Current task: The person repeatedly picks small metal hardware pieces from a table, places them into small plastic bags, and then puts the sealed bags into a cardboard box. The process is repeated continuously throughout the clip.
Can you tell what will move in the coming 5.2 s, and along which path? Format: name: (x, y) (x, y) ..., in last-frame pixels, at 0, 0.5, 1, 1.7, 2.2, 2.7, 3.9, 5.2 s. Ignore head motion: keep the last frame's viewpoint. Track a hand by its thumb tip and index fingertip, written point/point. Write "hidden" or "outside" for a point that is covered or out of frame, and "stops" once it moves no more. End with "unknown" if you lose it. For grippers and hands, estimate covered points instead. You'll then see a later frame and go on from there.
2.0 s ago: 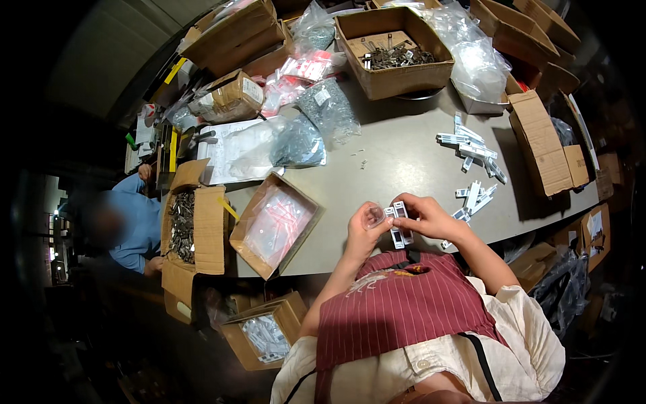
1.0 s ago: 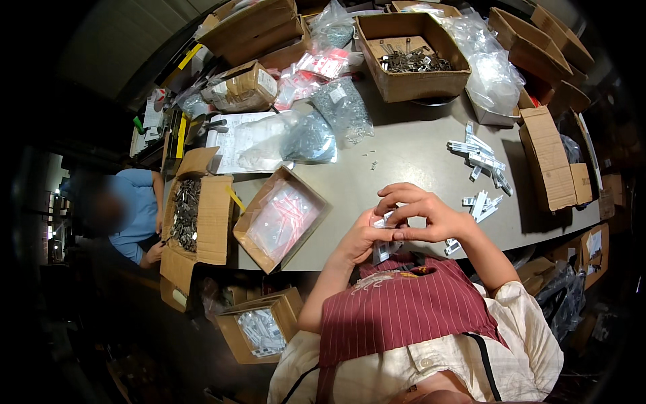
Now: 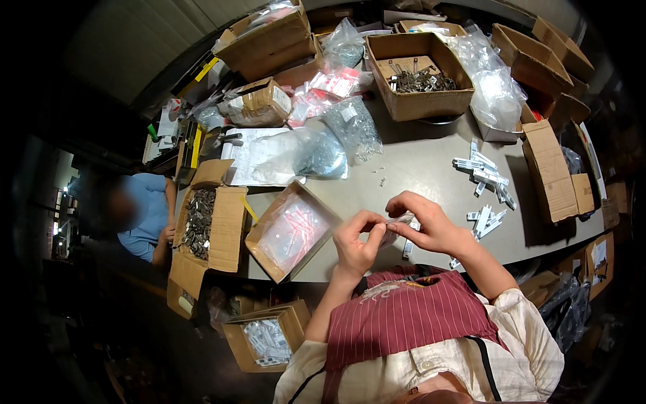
small clear zip bag: (392, 230) (353, 253) (267, 312) hidden hidden hidden hidden hidden
pair of white metal latches: (397, 229) (355, 255) (271, 311) hidden hidden hidden hidden hidden
small clear zip bag: hidden hidden hidden (308, 237) (371, 262) (390, 253) (376, 228) (382, 218)
left hand: (379, 224)/(379, 223) (338, 245)/(338, 245) (254, 316)/(254, 316) (303, 256)/(292, 240) (368, 248)/(370, 242) (382, 240)/(380, 240) (380, 231)/(377, 224) (391, 221)/(387, 212)
right hand: (395, 226)/(394, 214) (368, 249)/(369, 240) (300, 246)/(301, 236) (308, 224)/(316, 230) (380, 252)/(379, 247) (401, 253)/(399, 252) (384, 186)/(383, 180) (395, 193)/(396, 187)

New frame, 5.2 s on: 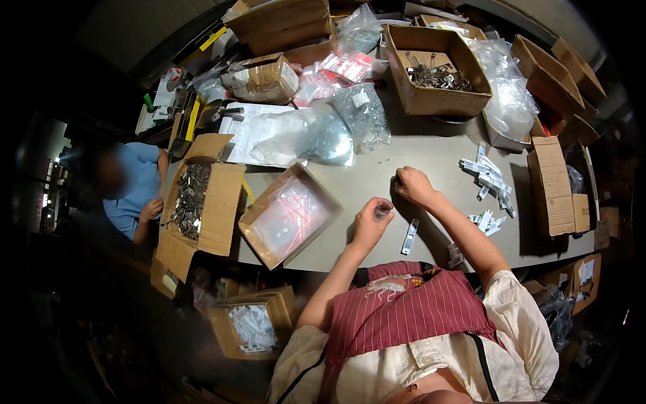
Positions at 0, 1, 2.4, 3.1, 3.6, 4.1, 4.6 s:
small clear zip bag: (382, 211) (391, 225) (393, 222) (394, 232) (401, 240) (407, 248) (396, 243)
pair of white metal latches: (455, 255) (437, 236) (419, 243) (420, 253) (439, 207) (411, 202) (406, 251)
left hand: (391, 215)/(387, 205) (401, 228)/(399, 222) (409, 230)/(403, 219) (411, 243)/(405, 230) (415, 248)/(415, 234) (411, 221)/(417, 219) (404, 226)/(410, 216)
right hand: (397, 187)/(398, 180) (436, 244)/(445, 225) (416, 232)/(417, 233) (415, 240)/(418, 245) (439, 203)/(433, 194) (407, 189)/(400, 178) (402, 218)/(393, 212)

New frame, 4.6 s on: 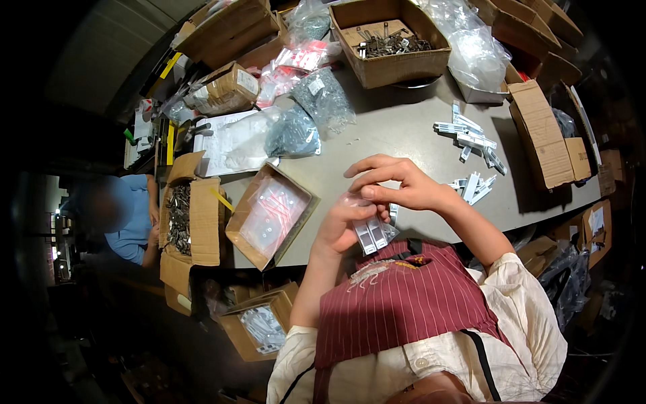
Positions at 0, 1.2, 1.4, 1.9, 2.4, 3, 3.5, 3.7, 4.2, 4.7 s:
small clear zip bag: (366, 224) (324, 251) (263, 284) hidden hidden hidden hidden hidden hidden hidden
pair of white metal latches: (369, 232) (327, 251) (267, 283) hidden hidden hidden hidden hidden hidden hidden
small clear zip bag: hidden hidden hidden hidden (277, 205) (296, 199) (352, 217) (355, 212) (366, 232) (360, 224)
left hand: (371, 205)/(378, 193) (308, 245)/(307, 246) (250, 293)/(250, 293) (253, 315)/(249, 314) (274, 217)/(264, 204) (287, 195)/(268, 183) (330, 212)/(318, 205) (351, 215)/(342, 202) (349, 213)/(343, 217) (362, 208)/(347, 215)
right hand: (367, 197)/(359, 193) (331, 243)/(330, 236) (298, 238)/(297, 234) (280, 213)/(276, 210) (283, 194)/(286, 191) (294, 183)/(299, 190) (359, 198)/(351, 188) (367, 209)/(355, 194) (371, 225)/(361, 210) (379, 209)/(367, 192)

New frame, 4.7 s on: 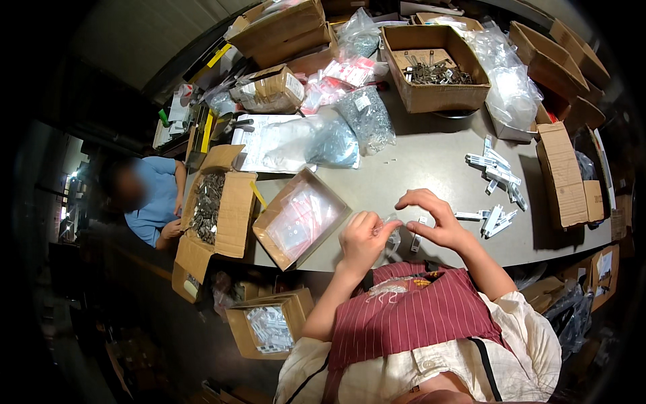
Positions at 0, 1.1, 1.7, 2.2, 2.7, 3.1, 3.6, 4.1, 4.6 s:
small clear zip bag: (390, 239) (372, 225) (384, 210) (379, 214) (378, 213) (390, 219) (407, 220) (412, 231) (409, 235)
white metal latch: (468, 215) hidden hidden hidden hidden hidden (451, 220) (426, 237) (428, 243)
left hand: (393, 225)/(379, 229) (381, 228)/(375, 221) (393, 215)/(385, 204) (388, 216)/(380, 206) (387, 218)/(382, 208) (400, 220)/(398, 208) (413, 227)/(409, 218) (416, 239)/(410, 231) (419, 244)/(414, 236)
right hand: (410, 227)/(401, 210) (389, 163)/(388, 155) (403, 162)/(401, 159) (393, 165)/(398, 157) (399, 178)/(399, 171) (401, 210)/(396, 205) (454, 224)/(457, 216) (424, 232)/(427, 217) (425, 233)/(428, 227)

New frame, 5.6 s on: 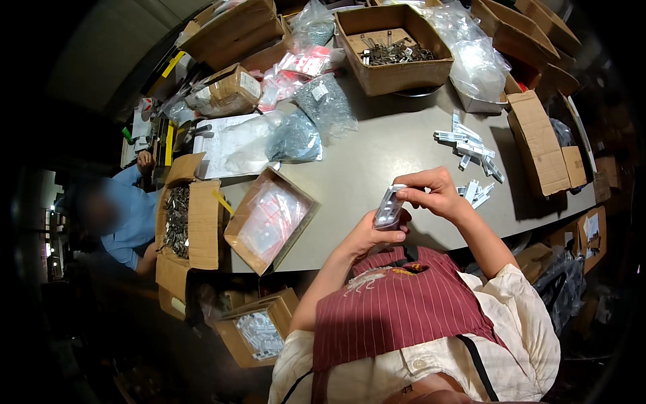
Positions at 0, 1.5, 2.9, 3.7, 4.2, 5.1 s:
small clear zip bag: (385, 226) (362, 211) hidden hidden hidden hidden
white metal latch: (385, 205) (357, 217) hidden hidden hidden hidden
white metal latch: (394, 207) (367, 213) hidden hidden hidden hidden
small clear zip bag: hidden hidden hidden (335, 232) (359, 210) (379, 231)
left hand: (403, 237)/(404, 215) (346, 203)/(345, 202) (289, 226)/(279, 208) (316, 215)/(336, 217) (349, 211)/(348, 207) (376, 223)/(371, 214)
right hand: (401, 193)/(395, 187) (368, 202)/(368, 192) (349, 227)/(341, 224) (335, 216)/(322, 195) (363, 209)/(355, 194) (400, 231)/(381, 216)

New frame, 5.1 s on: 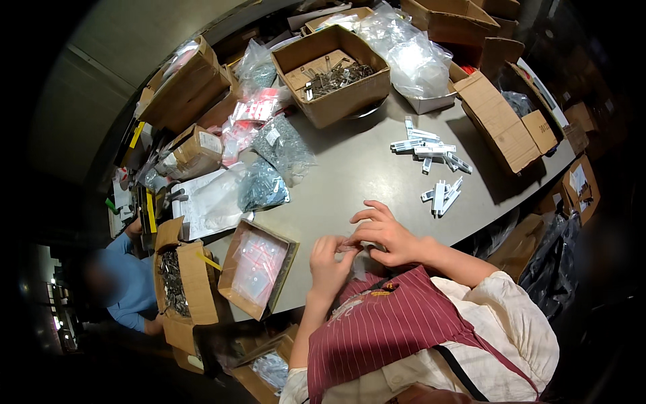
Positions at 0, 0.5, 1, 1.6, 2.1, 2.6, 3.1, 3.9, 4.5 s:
small clear zip bag: (355, 257) (327, 245) (332, 248) (332, 247) (334, 248) (355, 225) (354, 234) (361, 228) (343, 230)
pinch of small screws: hidden hidden hidden (329, 182) (346, 177) (356, 212) (354, 233) (362, 232) (344, 232)
left hand: (351, 250)/(344, 242) (335, 244)/(325, 237) (339, 249)/(329, 242) (338, 246)/(329, 238) (338, 245)/(333, 239) (362, 226)/(357, 218) (365, 229)/(357, 219) (372, 241)/(371, 232) (358, 234)/(352, 219)
right hand: (375, 251)/(353, 242) (323, 204)/(313, 195) (321, 206)/(313, 183) (338, 183)/(326, 176) (355, 182)/(352, 179) (362, 205)/(354, 208) (356, 229)/(352, 229) (361, 222)/(364, 215) (349, 191)/(349, 187)

